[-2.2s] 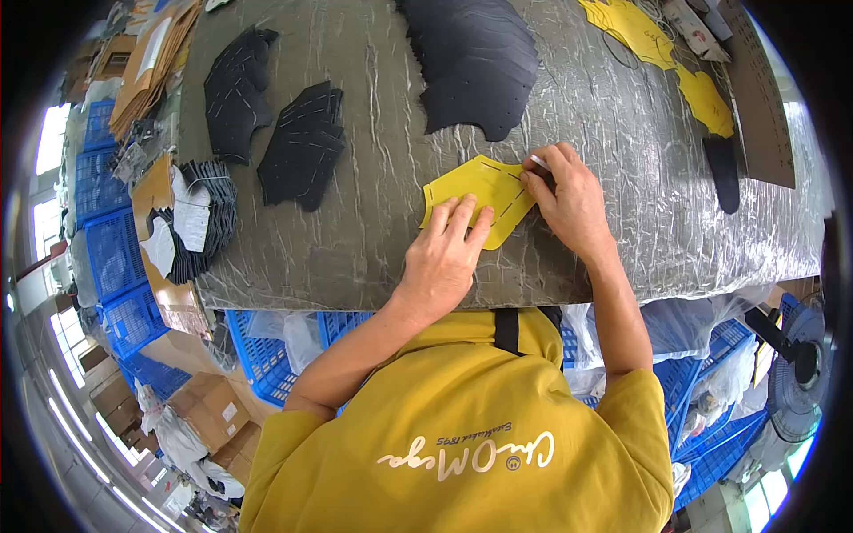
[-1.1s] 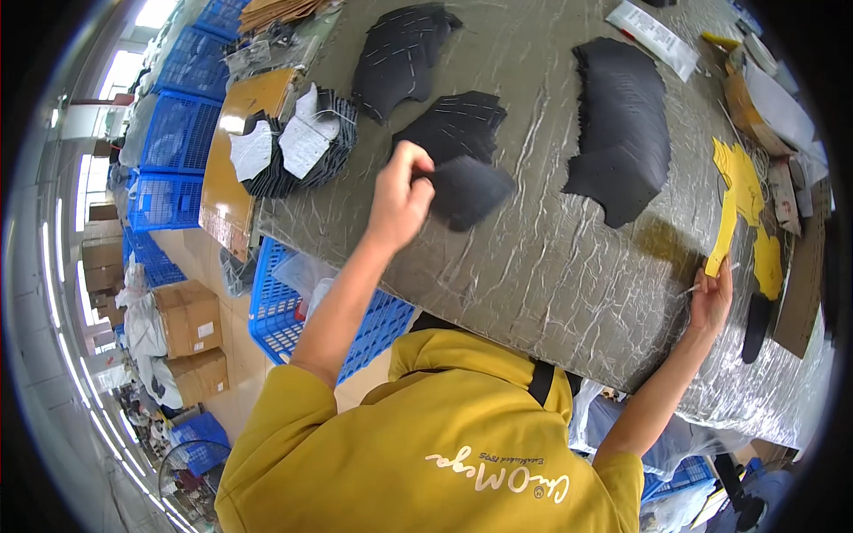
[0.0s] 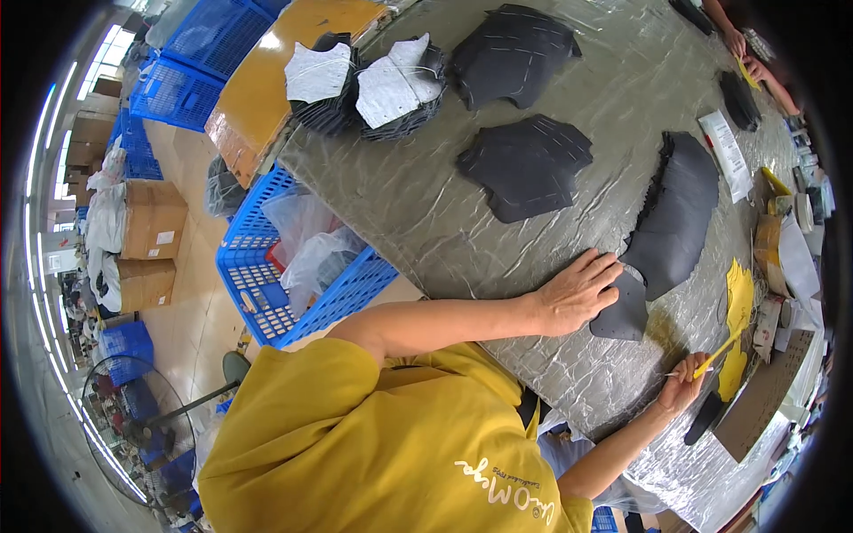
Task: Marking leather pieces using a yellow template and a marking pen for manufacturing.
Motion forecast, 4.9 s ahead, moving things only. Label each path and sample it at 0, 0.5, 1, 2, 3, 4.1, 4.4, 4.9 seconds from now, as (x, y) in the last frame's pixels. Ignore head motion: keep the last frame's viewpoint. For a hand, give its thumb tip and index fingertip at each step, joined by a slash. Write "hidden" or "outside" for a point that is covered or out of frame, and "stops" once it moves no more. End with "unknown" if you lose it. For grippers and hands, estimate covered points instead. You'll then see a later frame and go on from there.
yellow slotted template: (717, 353) (590, 345) (598, 325) (599, 321) (602, 319) (595, 300) stops
white marking pen: (672, 374) (647, 364) (629, 353) (632, 337) (634, 336) (617, 316) (605, 310) (619, 299)
left hand: (596, 304)/(614, 290) (558, 308)/(584, 298) (557, 317)/(586, 308) (555, 309)/(587, 310) (561, 311)/(588, 315) (571, 346)/(594, 326) stops
right hand: (706, 372)/(707, 357) (631, 356)/(633, 347) (613, 360)/(628, 345) (619, 350)/(629, 329) (621, 348)/(628, 324) (617, 314)/(618, 313) (602, 308)/(606, 307) (616, 293)/(618, 296)

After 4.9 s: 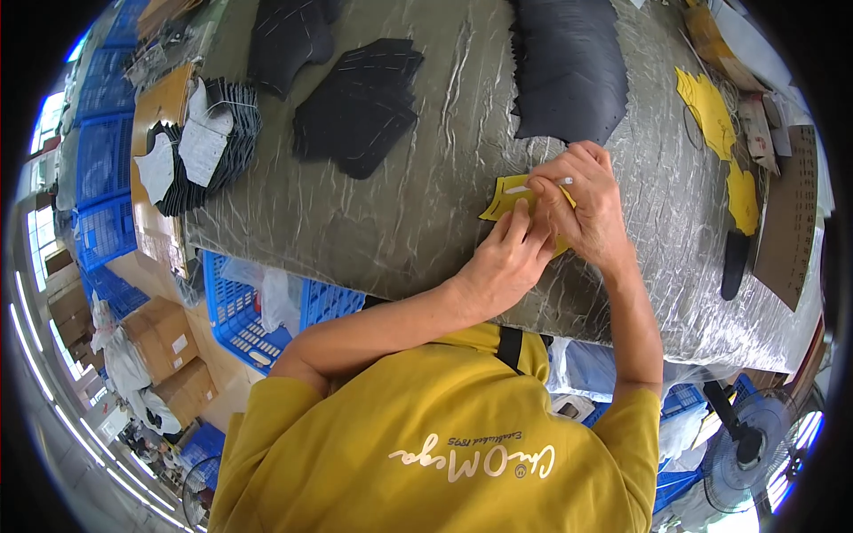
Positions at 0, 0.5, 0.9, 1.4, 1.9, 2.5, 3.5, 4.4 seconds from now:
yellow slotted template: (522, 197) (547, 207) (547, 209) (547, 209) (549, 205) (547, 207) (548, 208) (688, 162)
white marking pen: (538, 185) (606, 191) (613, 211) (615, 252) (575, 254) (608, 238) (606, 194) (664, 222)
left hand: (533, 254)/(545, 223) (525, 247)/(548, 217) (513, 244)/(548, 217) (511, 239)/(549, 218) (507, 234)/(548, 218) (508, 237)/(549, 218) (509, 237)/(549, 215) (323, 151)/(322, 130)
right hand: (531, 181)/(536, 182) (604, 183)/(604, 186) (617, 206)/(614, 209) (615, 241)/(614, 245) (571, 249)/(578, 249) (605, 231)/(607, 234) (590, 199)/(597, 192) (699, 199)/(694, 183)

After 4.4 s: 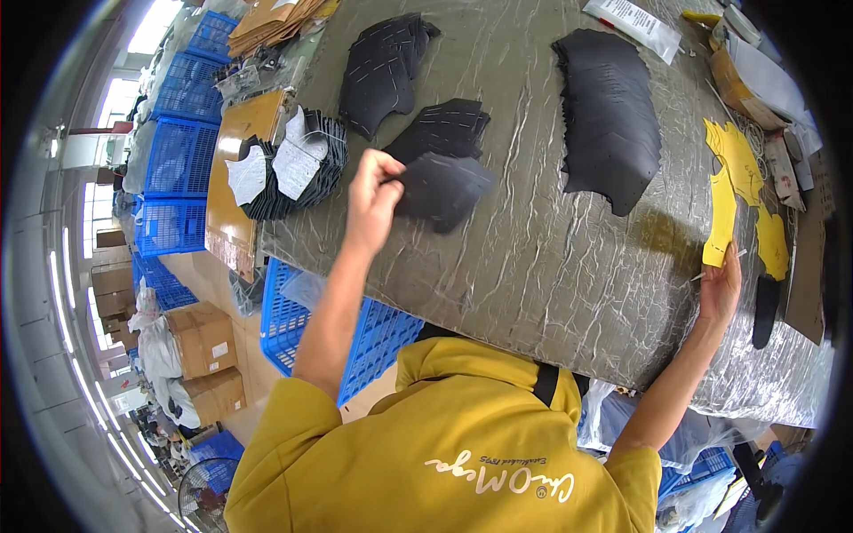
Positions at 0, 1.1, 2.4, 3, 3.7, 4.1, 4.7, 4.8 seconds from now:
yellow slotted template: (721, 213) (600, 279) (601, 260) (600, 261) (600, 257) (590, 249) (581, 246) (579, 244)
white marking pen: (700, 276) (653, 270) (647, 262) (653, 268) (651, 264) (604, 246) (586, 251) (584, 250)
black leather piece: (444, 191) (430, 174) stops
left hand: (401, 189)/(402, 170) (556, 296)/(579, 278) (548, 266)/(584, 268) (570, 304)/(589, 270) (579, 297)/(601, 267) (585, 301)/(598, 271) stops
right hand: (731, 250)/(727, 234) (640, 275)/(646, 263) (639, 282)/(636, 257) (642, 284)/(638, 261) (645, 279)/(639, 261) (607, 240)/(607, 239) (584, 247)/(589, 247) (583, 247)/(587, 246)

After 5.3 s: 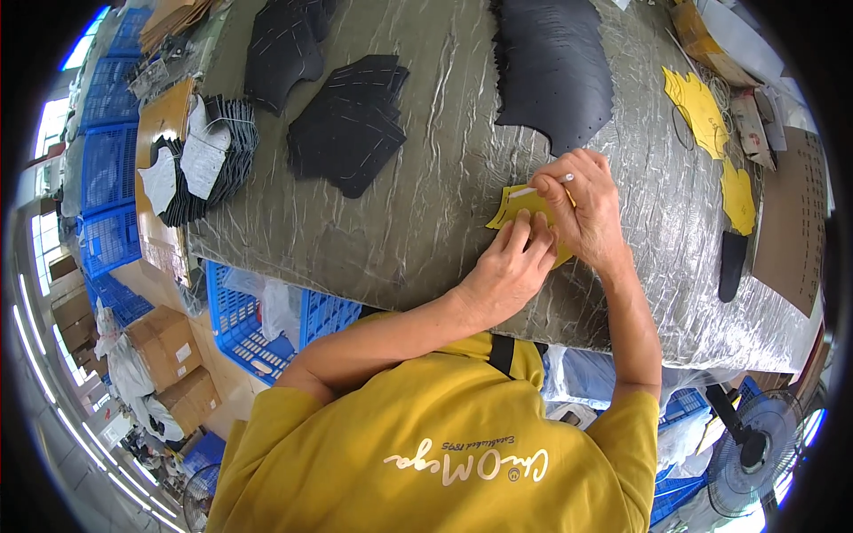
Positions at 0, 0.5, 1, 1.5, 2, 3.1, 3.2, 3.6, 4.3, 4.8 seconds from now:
yellow slotted template: (530, 207) (540, 209) (548, 216) (550, 215) hidden (551, 215) (551, 215) (549, 216) (680, 174) (670, 176)
white marking pen: (541, 187) (556, 185) (602, 200) (636, 250) (575, 258) (626, 231) (645, 232) (606, 204) (661, 237) (661, 240)
black leather piece: hidden hidden hidden hidden hidden hidden hidden hidden (484, 221) (343, 145)
left hand: (538, 265)/(545, 233) (532, 259)/(549, 227) (520, 254)/(546, 226) (513, 250)/(547, 225) unknown
right hand: (535, 182)/(540, 185) (552, 184)/(555, 186) (603, 194)/(602, 195) (639, 243)/(636, 246) (571, 254)/(577, 254) (629, 225)/(625, 225) (638, 219)/(636, 217) (595, 207)/(598, 198) (695, 209)/(690, 194) (690, 206)/(686, 196)

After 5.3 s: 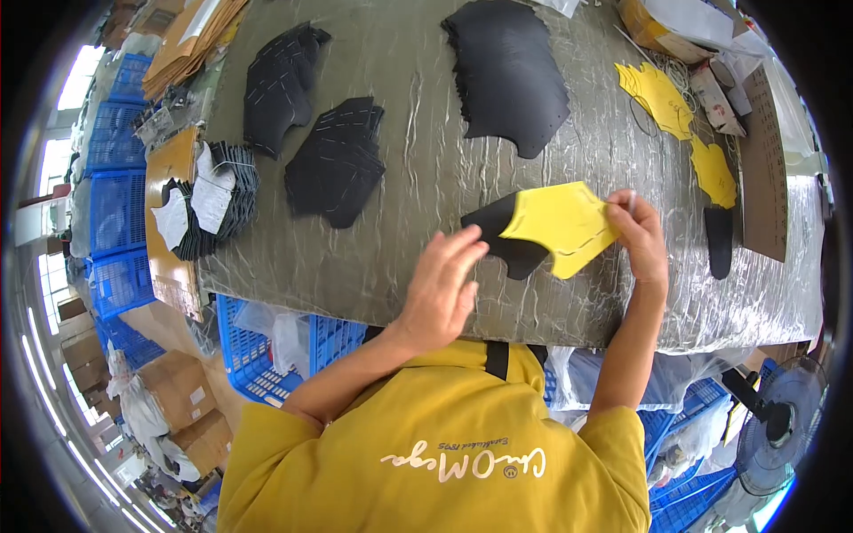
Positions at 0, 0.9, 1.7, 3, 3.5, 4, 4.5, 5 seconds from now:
yellow slotted template: (564, 225) (519, 237) (515, 232) (491, 223) (495, 227) (499, 224) (511, 230) (513, 229)
white marking pen: (630, 204) (572, 230) (566, 220) (485, 234) (493, 211) (504, 201) (554, 202) (596, 237)
left hand: (474, 284)/(481, 245) (471, 260)/(490, 239) (470, 255)/(502, 240) (507, 284)/(512, 252) (515, 283)/(516, 247) (510, 279)/(515, 246) (497, 274)/(516, 243) (485, 272)/(515, 244)
right hand: (609, 206)/(606, 203) (563, 249)/(558, 222) (562, 241)/(551, 216) (481, 232)/(487, 230) (488, 213)/(493, 209) (503, 200)/(505, 200) (554, 197)/(553, 199) (598, 229)/(596, 233)

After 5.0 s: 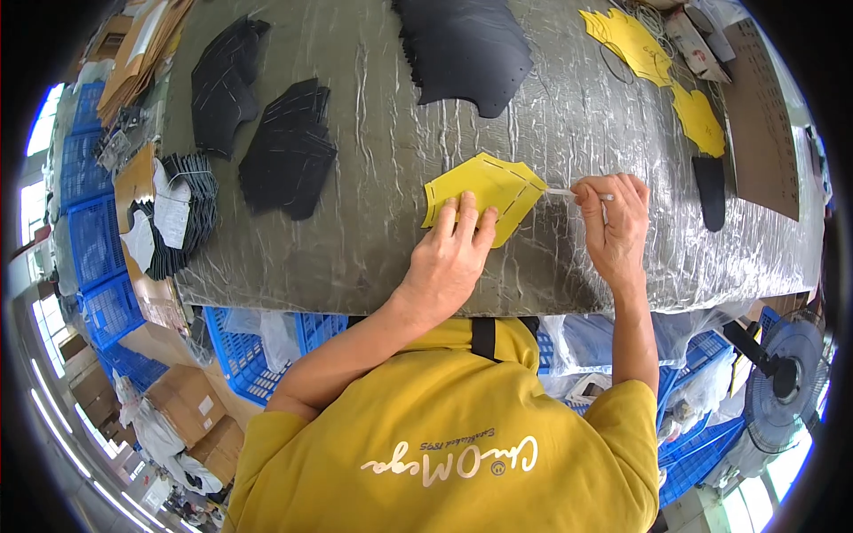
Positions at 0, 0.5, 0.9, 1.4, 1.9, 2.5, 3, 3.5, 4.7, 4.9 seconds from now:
yellow slotted template: (486, 193) (487, 190) (487, 193) (487, 193) (486, 193) (624, 90) (623, 97) (603, 103) (588, 91) (585, 93)
white marking pen: (578, 195) (524, 225) (541, 213) (558, 190) (549, 161) (619, 167) (624, 167) (617, 171) (617, 159) (613, 160)
black leather piece: hidden hidden hidden hidden hidden (494, 194) (331, 203) (278, 184) (286, 128) (287, 113)
left hand: (462, 243)/(490, 209) (459, 239)/(480, 206) (459, 238)/(484, 205) (458, 241)/(494, 207) (456, 240)/(494, 208) (435, 197)/(444, 166) (284, 208)/(280, 189) (367, 175)/(370, 130) (313, 163)/(283, 145) (308, 166)/(281, 143)
right hand: (580, 186)/(578, 190) (522, 221)/(528, 221) (537, 209)/(542, 210) (559, 182)/(557, 184) (548, 167)/(548, 159) (642, 120)/(632, 107) (646, 129)/(636, 113) (635, 127)/(628, 116) (630, 112)/(623, 102) (628, 113)/(622, 105)

